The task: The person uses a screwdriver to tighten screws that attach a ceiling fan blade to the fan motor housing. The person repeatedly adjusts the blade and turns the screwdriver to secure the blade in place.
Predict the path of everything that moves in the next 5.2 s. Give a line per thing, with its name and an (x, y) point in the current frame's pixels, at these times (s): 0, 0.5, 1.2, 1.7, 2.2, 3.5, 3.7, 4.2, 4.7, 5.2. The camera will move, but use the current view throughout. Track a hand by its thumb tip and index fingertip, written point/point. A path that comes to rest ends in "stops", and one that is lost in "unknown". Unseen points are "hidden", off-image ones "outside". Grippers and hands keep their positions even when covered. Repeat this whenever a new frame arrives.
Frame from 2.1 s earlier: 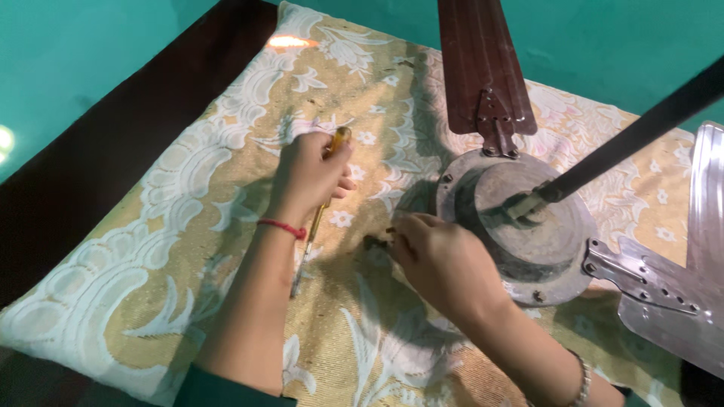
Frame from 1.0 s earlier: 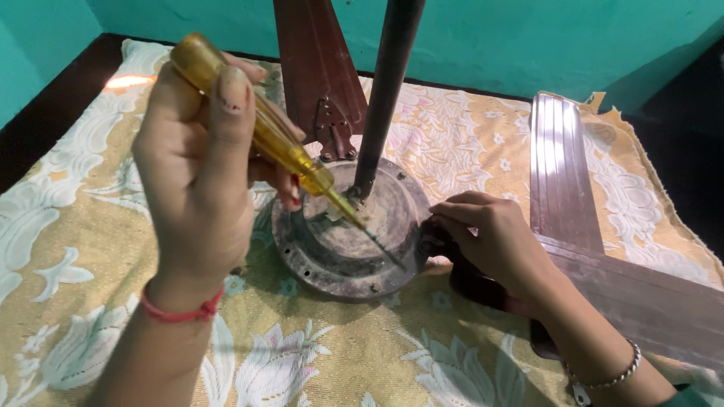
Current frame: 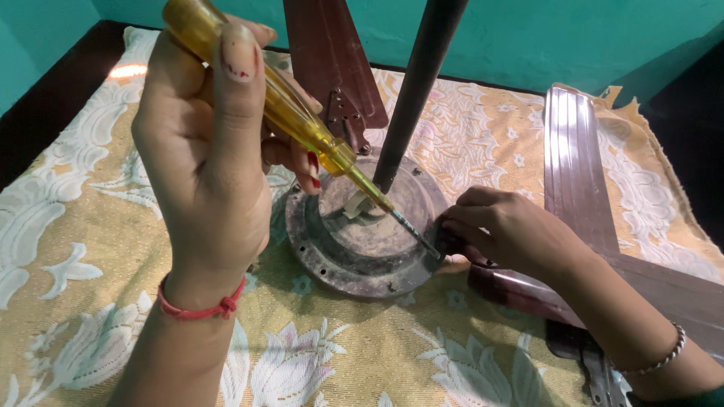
yellow-handled screwdriver: (322, 145) (319, 139) (353, 193) (414, 220) (407, 218) (393, 210) (395, 209) (400, 217) (401, 209) (401, 210)
brown fan blade with metal bracket: (633, 301) (630, 297) (629, 301) (668, 320) (680, 312) (693, 313) (694, 313) (706, 315) (703, 311) (700, 312)
left hand: (236, 71)/(273, 65) (223, 71)/(255, 53) (357, 130)/(371, 115) (458, 208)/(455, 204) (451, 207)/(452, 198) (450, 217)/(441, 195) (448, 203)/(450, 193) (451, 216)/(440, 200) (448, 213)/(436, 193) (448, 207)/(445, 200)
right hand: (458, 231)/(438, 220) (465, 231)/(444, 214) (454, 226)/(448, 216) (463, 230)/(463, 213) (467, 255)/(465, 222) (483, 321)/(462, 217) stops

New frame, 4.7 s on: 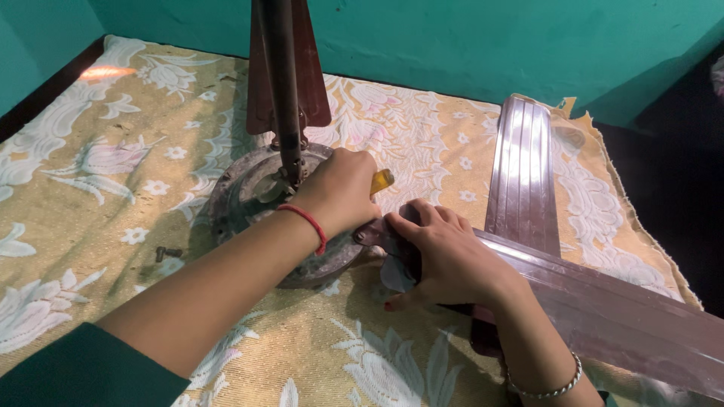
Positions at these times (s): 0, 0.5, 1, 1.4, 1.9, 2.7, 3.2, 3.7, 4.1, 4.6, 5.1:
yellow-handled screwdriver: (328, 201) (324, 202) (322, 206) (322, 206) (319, 204) (321, 207) (317, 210) (301, 219) (262, 222) (264, 212) (265, 211)
brown fan blade with metal bracket: (579, 303) (576, 303) (576, 306) (574, 303) (573, 301) (572, 301) (571, 300) (570, 301) (554, 284) (530, 271) (538, 273)
left hand: (375, 207)/(364, 188) (372, 201)/(369, 194) (370, 209)/(375, 206) (373, 206)/(380, 204) (371, 208)/(371, 203) (376, 207)/(381, 202) (368, 206)/(372, 202) (356, 208)/(355, 195) (326, 215)/(330, 201) (339, 205)/(341, 190) (337, 209)/(344, 194)
right hand: (395, 315)/(388, 212) (395, 318)/(390, 212) (396, 318)/(390, 212) (395, 318)/(389, 212) (394, 318)/(389, 211) (394, 317)/(390, 212) (393, 318)/(389, 211) (407, 323)/(386, 210) (410, 321)/(386, 209) (422, 316)/(397, 226) (427, 296)/(401, 245)

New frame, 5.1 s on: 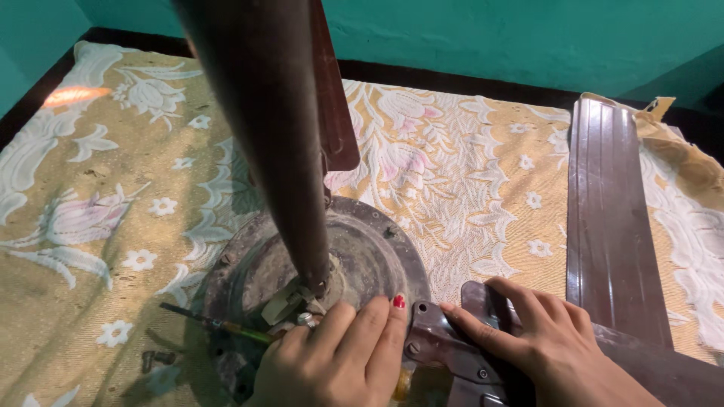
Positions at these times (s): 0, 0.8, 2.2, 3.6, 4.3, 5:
yellow-handled screwdriver: (283, 344) (285, 346) (282, 349) (278, 352) (280, 348) (287, 378)
brown fan blade with metal bracket: (656, 376) (658, 376) (659, 370) (661, 372) (663, 376) outside
left hand: (383, 326)/(391, 305) (390, 331)/(394, 311) (388, 329)/(388, 310) (389, 328)/(387, 310) (393, 326)/(389, 314) (397, 370)/(422, 336)
right hand: (490, 382)/(453, 314) (500, 402)/(459, 317) outside/(454, 305) outside/(452, 302) outside/(456, 304) outside/(440, 294)

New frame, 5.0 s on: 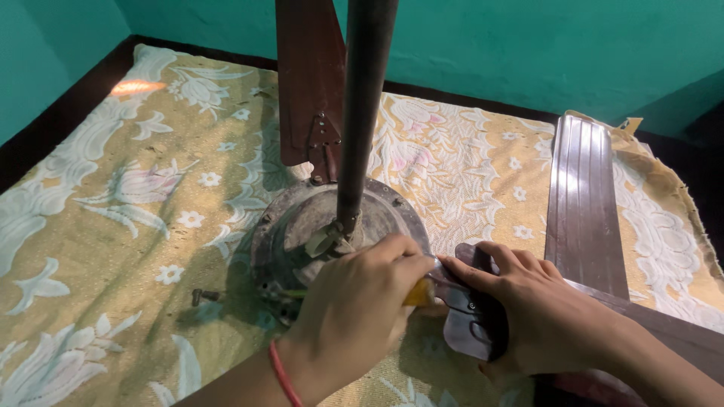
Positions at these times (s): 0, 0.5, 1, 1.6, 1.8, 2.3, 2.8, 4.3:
yellow-handled screwdriver: (322, 294) (352, 271) (363, 260) (352, 251) stops
brown fan blade with metal bracket: (639, 337) (657, 345) (659, 351) (656, 352) (657, 353) (657, 354) (652, 349) (649, 349)
left hand: (409, 292)/(429, 266) (432, 239)/(429, 237) (439, 245)/(437, 237) (435, 250)/(432, 240) (435, 245)/(431, 234) (433, 245)/(429, 232) (439, 249)/(436, 230) (436, 245)/(440, 235)
right hand: (497, 379)/(442, 258) (502, 377)/(447, 259) (503, 382)/(445, 261) (504, 383)/(444, 260) (504, 384)/(443, 260) (499, 383)/(445, 260) (498, 378)/(444, 256) (466, 365)/(444, 252)

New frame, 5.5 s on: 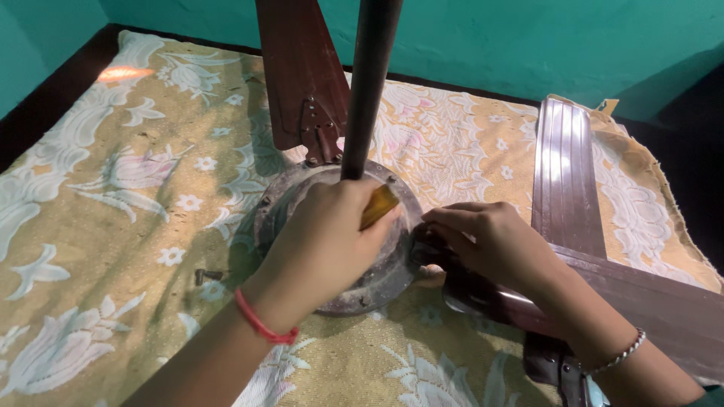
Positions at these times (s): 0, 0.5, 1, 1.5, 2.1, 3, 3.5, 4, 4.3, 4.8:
yellow-handled screwdriver: (360, 219) (348, 226) (348, 225) (351, 226) (350, 223) (441, 186) (450, 177) (476, 137) (482, 140) (486, 154)
brown fan blade with metal bracket: (620, 303) (605, 297) (600, 296) (602, 301) (600, 298) (653, 326) (660, 335) stops
left hand: (398, 212)/(385, 214) (387, 221)/(362, 237) (388, 217)/(372, 223) (389, 220)/(370, 233) (389, 220)/(363, 235) (502, 161)/(441, 165) (494, 147)/(446, 144) (504, 119)/(502, 54) (498, 122)/(509, 59) (504, 145)/(535, 78)
right hand: (438, 235)/(425, 221) (445, 244)/(424, 224) (428, 237)/(420, 222) (422, 234)/(421, 221) (432, 236)/(416, 218) (432, 245)/(421, 231) (434, 247)/(424, 233) (427, 242)/(428, 230) (429, 240)/(429, 229) (433, 243)/(427, 229)

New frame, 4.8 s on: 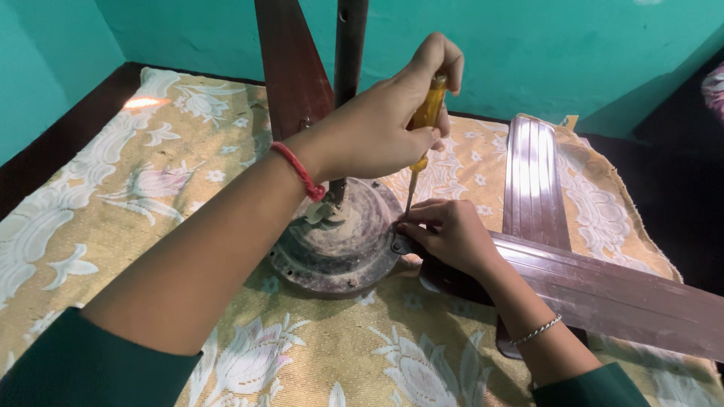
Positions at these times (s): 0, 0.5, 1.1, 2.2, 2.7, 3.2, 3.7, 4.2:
yellow-handled screwdriver: (424, 140) (420, 140) (432, 140) (430, 143) (432, 148) (430, 143) (428, 147) (425, 174)
left hand: (438, 134)/(449, 83) (458, 123)/(448, 71) (453, 132)/(460, 83) (462, 130)/(464, 72) (463, 141)/(468, 94) (453, 122)/(466, 73) (463, 126)/(473, 87) (454, 168)/(500, 142)

